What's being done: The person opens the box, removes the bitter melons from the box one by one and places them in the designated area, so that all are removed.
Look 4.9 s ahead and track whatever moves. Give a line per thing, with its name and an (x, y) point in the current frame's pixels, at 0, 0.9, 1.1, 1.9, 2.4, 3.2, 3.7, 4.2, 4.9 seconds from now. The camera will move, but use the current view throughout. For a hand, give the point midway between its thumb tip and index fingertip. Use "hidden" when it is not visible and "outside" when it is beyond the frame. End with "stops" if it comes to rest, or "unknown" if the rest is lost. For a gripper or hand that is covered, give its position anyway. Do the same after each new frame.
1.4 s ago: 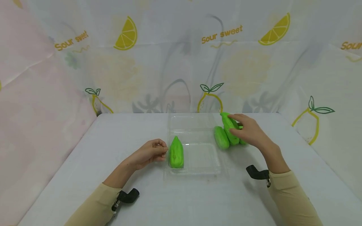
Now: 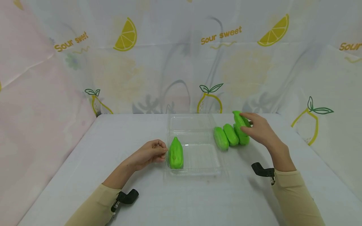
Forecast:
green bitter melon: (241, 124) (249, 126) (250, 126) (251, 131) (252, 132) stops
right hand: (239, 120) (247, 122) (247, 123) (250, 128) (251, 129) (250, 131) (249, 131) (250, 130) (251, 128)

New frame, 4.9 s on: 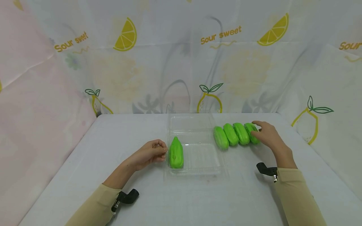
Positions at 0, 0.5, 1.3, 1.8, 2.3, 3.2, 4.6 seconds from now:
right hand: (251, 127) (249, 124) (240, 123) (233, 123) (226, 127) (206, 136) (186, 147)

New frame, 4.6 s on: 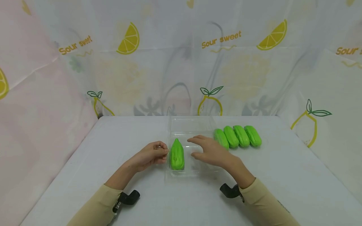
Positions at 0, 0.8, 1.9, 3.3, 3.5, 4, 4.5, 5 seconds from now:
green bitter melon: (177, 155) (177, 155) (177, 155) (179, 155) (180, 154) (182, 154) (185, 152) (186, 151)
right hand: (187, 148) (175, 153) (169, 156) (174, 155) (176, 155) (179, 155) (181, 152) (183, 151)

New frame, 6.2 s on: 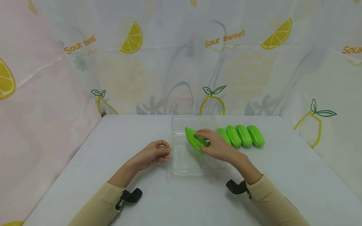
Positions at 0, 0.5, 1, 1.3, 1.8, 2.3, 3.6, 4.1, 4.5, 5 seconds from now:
green bitter melon: (197, 141) (202, 138) (211, 133) (217, 130) (228, 124) (236, 121) (259, 123) (265, 126) (268, 129) (267, 133)
right hand: (194, 142) (200, 138) (210, 133) (215, 130) (229, 124) (237, 122) (261, 124) (266, 128) (270, 131) (268, 134)

